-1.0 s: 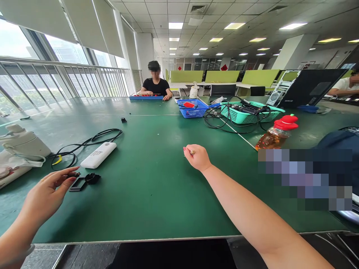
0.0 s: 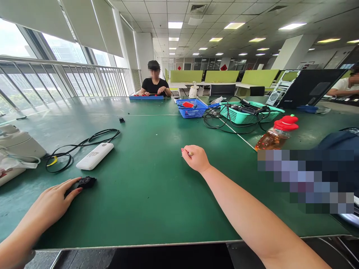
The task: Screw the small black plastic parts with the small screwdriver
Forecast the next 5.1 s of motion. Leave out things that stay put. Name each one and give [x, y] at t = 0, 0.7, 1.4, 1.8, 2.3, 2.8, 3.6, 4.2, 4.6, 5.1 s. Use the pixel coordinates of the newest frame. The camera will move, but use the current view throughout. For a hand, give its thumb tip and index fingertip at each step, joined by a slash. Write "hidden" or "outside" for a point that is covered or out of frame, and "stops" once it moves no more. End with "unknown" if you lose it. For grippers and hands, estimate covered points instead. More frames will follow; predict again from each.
small screwdriver: [189, 153] [189, 154] [188, 153] [189, 154] [188, 154] [189, 155] [189, 152] [187, 166] [185, 177] [187, 170]
black plastic housing: [88, 182] [92, 182] [94, 180] [93, 178] [92, 177] [124, 168] [176, 157] stops
black rectangular plastic frame: [72, 188] [86, 176] [90, 177] [88, 178] [88, 178] [121, 168] [174, 157] stops
small black plastic insert: [88, 179] hidden hidden hidden hidden [128, 166] [160, 161] [179, 158] stops
left hand: [80, 185]/[80, 178] [85, 184]/[96, 173] [89, 185]/[100, 176] [91, 184]/[96, 172] [93, 179]/[98, 168] [124, 171]/[128, 163] [179, 161]/[181, 153] stops
right hand: [183, 150]/[190, 158] [183, 150]/[189, 158] [183, 149]/[190, 158] [184, 150]/[190, 157] [184, 150]/[190, 157] [182, 151]/[188, 158] [186, 152]/[184, 154] [183, 162]/[185, 170] [176, 174]/[182, 176] [178, 165]/[185, 172]

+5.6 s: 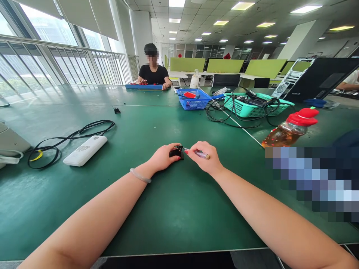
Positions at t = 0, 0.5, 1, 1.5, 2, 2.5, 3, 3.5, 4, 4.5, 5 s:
small screwdriver: [197, 153] [202, 146] [198, 150] [195, 156] [191, 161] [190, 161] [192, 154] [192, 153] [204, 142] [201, 146] [204, 146]
left hand: [180, 158]/[181, 146] [178, 160]/[180, 141] [177, 159]/[181, 145] [178, 161]/[183, 149] [179, 160]/[182, 149] [179, 160]/[182, 149] [179, 159]/[183, 150] [178, 154]/[183, 146] [168, 150]/[171, 149] [179, 153]/[182, 143] [184, 163]/[185, 154]
right hand: [187, 150]/[192, 156] [199, 136]/[199, 147] [193, 141]/[196, 153] [186, 150]/[190, 160] [181, 158]/[187, 164] [179, 158]/[184, 164] [183, 151]/[186, 158] [186, 149]/[188, 156] [203, 134]/[199, 145] [199, 137]/[197, 149] [206, 136]/[201, 149]

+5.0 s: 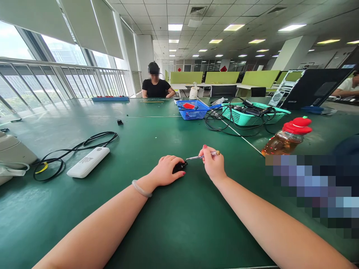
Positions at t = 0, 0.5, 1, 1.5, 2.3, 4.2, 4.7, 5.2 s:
small screwdriver: [203, 155] [202, 158] [201, 160] [201, 161] [198, 162] stops
black plastic housing: [178, 167] [181, 168] [182, 171] [137, 189] [69, 203] stops
small black plastic insert: [185, 164] [186, 168] hidden hidden [48, 193] [68, 203] stops
left hand: [185, 173]/[185, 164] [187, 171]/[186, 165] [186, 173]/[186, 171] [139, 190]/[142, 185] [51, 188]/[62, 177] [54, 201]/[54, 186] unknown
right hand: [204, 146]/[200, 158] [202, 147]/[200, 161] [200, 150]/[199, 163] [200, 151]/[198, 165] [196, 153]/[196, 166] [193, 156]/[195, 168] stops

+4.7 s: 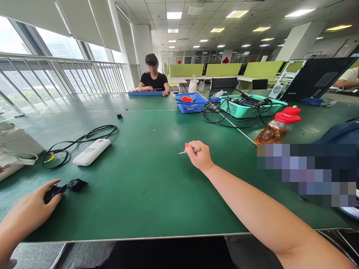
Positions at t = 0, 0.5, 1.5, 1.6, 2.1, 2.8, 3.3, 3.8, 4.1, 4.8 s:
small screwdriver: [190, 151] [190, 151] [188, 152] [189, 152] [189, 152] [189, 152] [189, 150] [187, 158] [184, 160] [183, 170]
black plastic housing: [77, 186] [77, 186] [80, 187] [80, 187] [80, 187] [130, 169] [176, 154] [173, 154] stops
black rectangular plastic frame: hidden hidden [75, 187] [75, 187] [75, 189] [127, 169] [174, 153] [170, 154] stops
small black plastic insert: [75, 182] [75, 182] [83, 182] [84, 183] [84, 183] hidden hidden [175, 152] stops
right hand: [187, 144]/[189, 155] [186, 144]/[189, 156] [185, 145]/[188, 157] [185, 145]/[187, 156] [185, 146]/[188, 157] [185, 145]/[188, 156] [185, 144]/[190, 155] [181, 154]/[185, 161] [178, 157]/[181, 163] [174, 166]/[180, 169]

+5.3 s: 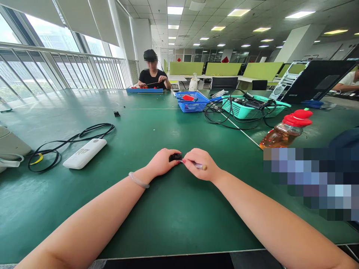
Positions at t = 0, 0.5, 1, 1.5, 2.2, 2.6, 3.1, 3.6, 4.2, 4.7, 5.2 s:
small screwdriver: [193, 164] [191, 168] [191, 168] [192, 165] [196, 164] [194, 163] [191, 166] [189, 166] [191, 169] [191, 171] [195, 158]
right hand: [184, 160]/[188, 167] [181, 165]/[185, 171] [182, 165]/[187, 171] [183, 161]/[191, 169] [186, 161]/[192, 168] [184, 161]/[191, 169] [181, 164]/[187, 170] [179, 166]/[185, 170] [179, 167]/[186, 172] [178, 166]/[186, 172] [187, 153]/[188, 164]

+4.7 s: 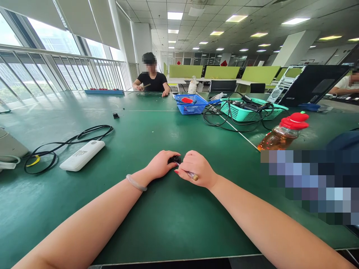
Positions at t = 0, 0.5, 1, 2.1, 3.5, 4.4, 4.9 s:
small screwdriver: [189, 173] [192, 160] [190, 167] [196, 153] [193, 159] [193, 152] [199, 153]
left hand: [175, 163]/[181, 156] [177, 164]/[181, 157] [177, 163]/[181, 156] [175, 165]/[179, 146] [177, 166]/[181, 151] [170, 153]/[171, 156] [182, 166]/[183, 155]
right hand: [176, 169]/[184, 175] [185, 155]/[186, 167] [181, 163]/[187, 173] [188, 147]/[192, 156] [184, 153]/[188, 164] [188, 147]/[188, 156] [196, 142]/[194, 157]

